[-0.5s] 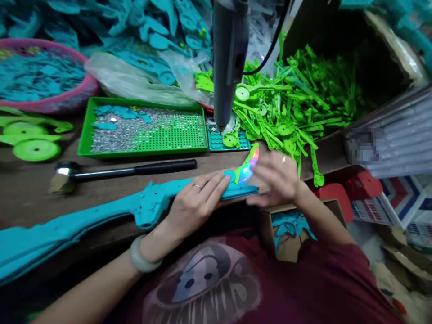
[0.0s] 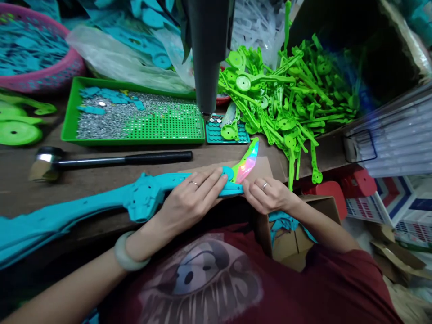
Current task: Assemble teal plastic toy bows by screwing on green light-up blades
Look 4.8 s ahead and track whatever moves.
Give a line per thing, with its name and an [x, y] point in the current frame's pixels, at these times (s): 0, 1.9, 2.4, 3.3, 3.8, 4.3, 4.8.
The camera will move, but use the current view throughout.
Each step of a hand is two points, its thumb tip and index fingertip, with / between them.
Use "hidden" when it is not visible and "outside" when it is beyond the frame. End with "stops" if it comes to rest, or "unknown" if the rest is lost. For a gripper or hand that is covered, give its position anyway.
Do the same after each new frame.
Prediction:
teal toy bow with green light-up blades: [144, 197] [91, 180] [91, 180] [91, 180] [127, 185] [132, 186] [122, 189]
grey electric screwdriver: [208, 50] [240, 41] [191, 26] [168, 64] [155, 59] [129, 77] [69, 119]
left hand: [221, 195]/[229, 177] [134, 140]/[151, 137] [152, 130]/[173, 125] [117, 196]/[149, 193] [144, 226]/[169, 207] [147, 229]/[170, 209] [144, 232]/[168, 211]
right hand: [245, 190]/[243, 183] [185, 69]/[195, 57] [120, 37]/[140, 40] [103, 80]/[119, 70] [88, 81]/[112, 72] unknown

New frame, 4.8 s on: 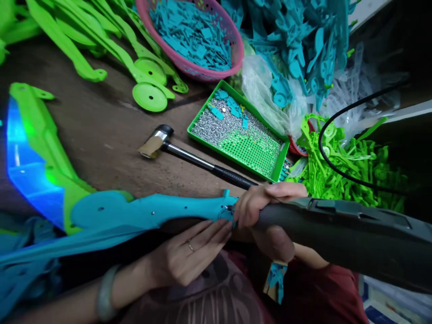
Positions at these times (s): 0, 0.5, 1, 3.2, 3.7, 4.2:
teal toy bow with green light-up blades: [221, 210] [208, 208] [229, 207] hidden [198, 321] [238, 278]
grey electric screwdriver: [348, 237] [299, 262] [325, 124] hidden hidden [372, 198]
left hand: [208, 256]/[228, 240] [208, 252]/[227, 244] [216, 250]/[231, 237] unknown
right hand: [276, 238]/[282, 199] [226, 239]/[215, 228] [288, 125]/[287, 122] unknown

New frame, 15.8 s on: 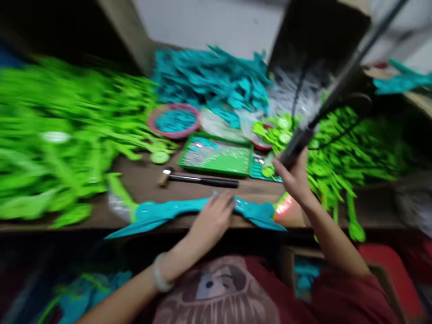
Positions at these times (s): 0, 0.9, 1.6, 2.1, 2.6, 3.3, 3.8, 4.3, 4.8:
teal toy bow with green light-up blades: [206, 204] [217, 217] [217, 218] [219, 220] [221, 222] [221, 223] [217, 220] [214, 217] [215, 214]
grey electric screwdriver: hidden [258, 124] [270, 124] [272, 180] [260, 152] [257, 122] [263, 121] [315, 189] [297, 184]
left hand: [233, 218]/[241, 206] [275, 230]/[279, 218] [274, 234]/[279, 222] unknown

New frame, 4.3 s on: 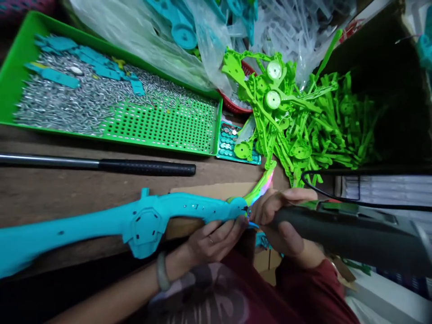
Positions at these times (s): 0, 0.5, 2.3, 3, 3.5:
teal toy bow with green light-up blades: [145, 224] [147, 222] [131, 219] [149, 222] [155, 212]
grey electric screwdriver: [351, 234] [325, 226] [426, 322] [337, 286] [343, 157]
left hand: [238, 237]/[243, 229] [235, 235]/[244, 232] [202, 240]/[223, 223] [233, 224]/[248, 210] [178, 217]/[176, 194]
right hand: [273, 230]/[287, 200] [269, 242]/[266, 210] [320, 275]/[334, 253] [274, 266]/[284, 251] [277, 171]/[285, 153]

